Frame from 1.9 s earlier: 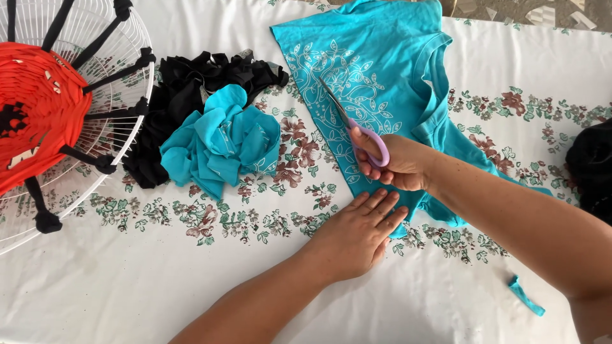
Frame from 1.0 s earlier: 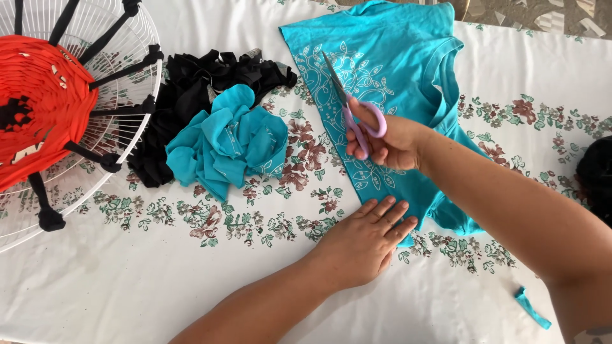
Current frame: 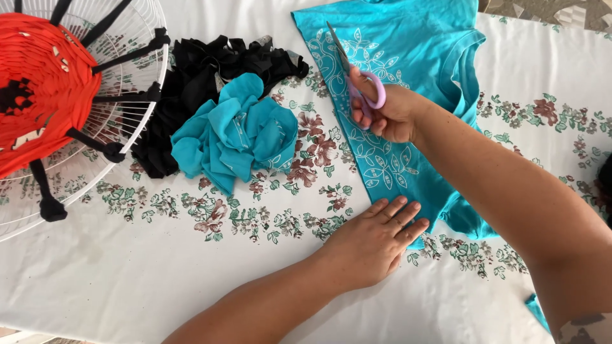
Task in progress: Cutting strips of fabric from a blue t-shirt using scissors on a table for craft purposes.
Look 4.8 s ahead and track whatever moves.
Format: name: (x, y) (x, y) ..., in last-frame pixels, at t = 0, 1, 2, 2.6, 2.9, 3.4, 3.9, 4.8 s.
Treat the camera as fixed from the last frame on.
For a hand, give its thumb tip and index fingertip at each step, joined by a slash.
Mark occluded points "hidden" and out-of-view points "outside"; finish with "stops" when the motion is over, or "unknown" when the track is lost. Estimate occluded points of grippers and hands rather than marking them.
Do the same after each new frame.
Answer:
purple-handled scissors: (352, 76) (344, 62) (339, 37) (346, 23) (489, 79) (500, 201) (520, 214) (440, 241)
turquoise leaf-print t-shirt: (419, 76) (420, 70) (421, 59) (412, 117) (422, 112) (440, 128) (451, 138) (444, 130)
wide turquoise leaf-print strip: (323, 72) (319, 67) (320, 55) (348, 119) (354, 127) (364, 146) (376, 159) (388, 159)
left hand: (403, 251)/(422, 220) (404, 251)/(422, 221) (403, 249)/(421, 219) (406, 255)/(425, 222) (411, 258)/(411, 230) (458, 274)/(443, 259) (461, 258)/(455, 254) (434, 208)/(426, 210)
right hand: (355, 67)/(359, 109) (352, 41)/(344, 90) (335, 22)/(333, 61) (343, 6)/(335, 52) (496, 100)/(460, 75) (446, 244)/(450, 233) (463, 257)/(471, 242) (429, 305)/(431, 277)

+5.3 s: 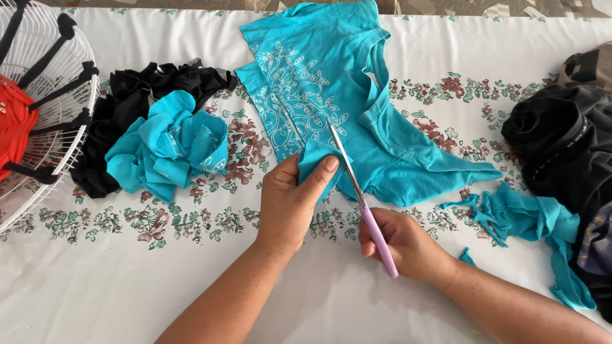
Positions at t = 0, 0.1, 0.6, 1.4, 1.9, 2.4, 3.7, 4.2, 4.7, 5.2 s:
purple-handled scissors: (363, 205) (363, 205) (358, 213) (363, 209) (362, 214) (362, 214) (383, 172) (398, 175) (449, 160) (449, 155)
wide turquoise leaf-print strip: (279, 129) (279, 128) (275, 124) (272, 131) (270, 126) (267, 130) (316, 245) (336, 273) (337, 273) (329, 265)
left hand: (332, 165)/(328, 184) (320, 158)/(318, 181) (306, 154)/(306, 150) (322, 169)/(315, 170) (298, 155)/(299, 153) (306, 168)/(305, 167) (331, 216)/(322, 212) (347, 215)/(345, 204) (375, 206)/(374, 204) (360, 192)/(357, 195)
right hand: (361, 248)/(364, 244) (361, 249)/(364, 245) (363, 256)/(366, 255) (361, 247)/(373, 248) (364, 252)/(377, 254) (366, 252)/(375, 252) (371, 210)/(377, 216) (366, 225)/(377, 201) (388, 201)/(404, 198) (390, 198)/(406, 185)

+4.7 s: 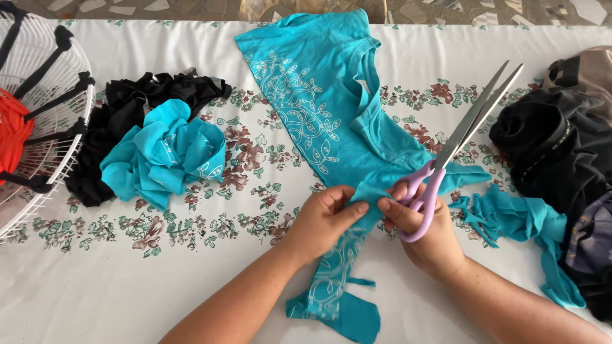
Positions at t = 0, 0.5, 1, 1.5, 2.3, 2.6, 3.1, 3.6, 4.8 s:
purple-handled scissors: (437, 165) (436, 161) (354, 213) (357, 208) (354, 217) stops
wide turquoise leaf-print strip: (332, 277) (323, 269) (296, 251) (297, 253) (279, 250) stops
left hand: (368, 210)/(367, 208) (352, 197)/(350, 200) (316, 167)/(317, 162) (316, 165)/(324, 162) (285, 157)/(289, 156) (299, 169)/(299, 179) (291, 160)/(293, 166) (299, 171)/(299, 174) (290, 169)/(296, 174)
right hand: (380, 206)/(395, 203) (382, 203)/(397, 190) (352, 268)/(350, 247) (351, 250)/(361, 250) (358, 258)/(364, 256) (358, 254)/(366, 255) (356, 250)/(371, 259) (356, 250)/(368, 256) (359, 253)/(373, 260)

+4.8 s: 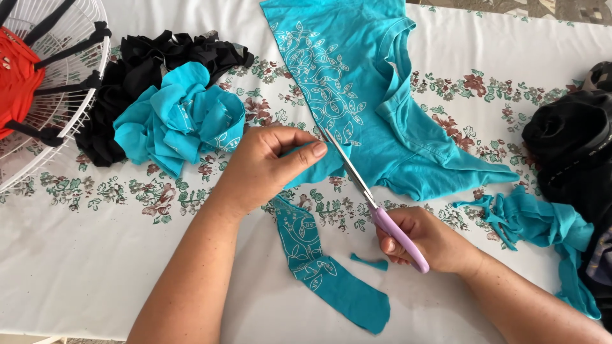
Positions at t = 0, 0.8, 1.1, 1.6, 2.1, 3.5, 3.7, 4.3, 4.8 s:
purple-handled scissors: (375, 207) (374, 214) (373, 210) (390, 184) (311, 180) (407, 188) (390, 184) (387, 190) (384, 204)
turquoise leaf-print t-shirt: (366, 96) (366, 96) (366, 96) (366, 96) (366, 96) (381, 87) (381, 89) (379, 89) (379, 106)
wide turquoise leaf-print strip: (300, 239) (298, 242) (299, 241) (345, 288) (233, 174) (187, 113) stops
small turquoise fabric scrap: (370, 262) (370, 262) (370, 262) (370, 262) (320, 217) hidden hidden hidden hidden
small turquoise fabric scrap: (344, 153) (340, 179) (333, 170) (318, 194) hidden hidden hidden hidden hidden
left hand: (320, 150)/(324, 156) (323, 184)/(319, 181) (322, 182)/(320, 177) (320, 285)/(335, 267) (241, 160)/(224, 141) (372, 195)/(370, 187) (363, 197)/(365, 195) (357, 200)/(352, 196) (358, 225)/(348, 223)
right hand: (378, 245)/(389, 253) (374, 253)/(388, 254) (375, 247)/(391, 251) (368, 236)/(375, 220) (319, 231)/(325, 194) (404, 209)/(418, 208) (397, 204)/(404, 199) (401, 213)/(398, 200) (391, 235)/(398, 226)

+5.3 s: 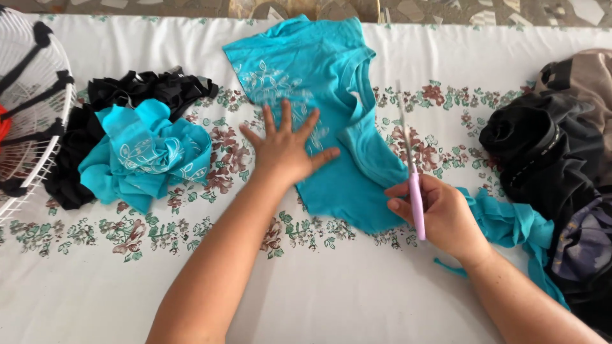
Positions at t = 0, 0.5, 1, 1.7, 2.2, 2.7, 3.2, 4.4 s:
purple-handled scissors: (413, 172) (387, 189) (399, 169) (361, 144) (423, 171) (382, 191) (391, 207) (355, 245)
turquoise leaf-print t-shirt: (330, 119) (327, 103) (323, 105) (324, 97) (317, 120) stops
left hand: (340, 143)/(314, 112) (312, 145)/(315, 135) (354, 190)/(354, 187) (347, 167)/(346, 174) (309, 189)/(316, 185) (296, 200)/(299, 189) (308, 215)/(315, 192) (316, 203)/(314, 199)
right hand: (390, 205)/(395, 193) (384, 206)/(398, 204) (386, 201)/(403, 198) (354, 170)/(372, 162) (402, 224)/(412, 215) (368, 238)/(377, 217) (391, 251)/(380, 242) (369, 262)/(366, 297)

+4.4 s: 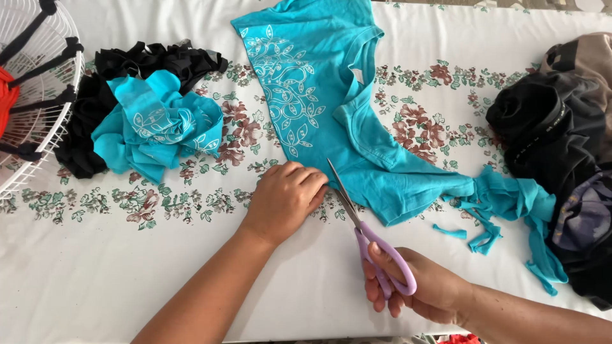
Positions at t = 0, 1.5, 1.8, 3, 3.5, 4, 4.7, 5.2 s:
purple-handled scissors: (361, 227) (358, 223) (360, 217) (356, 220) (356, 216) stops
left hand: (323, 185)/(322, 181) (328, 189)/(331, 180) (327, 192)/(332, 183) (329, 193)/(330, 187) (328, 198)/(333, 190) (326, 198)/(327, 192) (306, 200)/(321, 194) (308, 198)/(317, 198)
right hand: (374, 243)/(370, 278) (367, 237)/(375, 275) (379, 223)/(373, 270) (365, 233)/(374, 270) (371, 220)/(363, 270) (366, 225)/(361, 265) (372, 225)/(366, 262) (367, 224)/(377, 259)

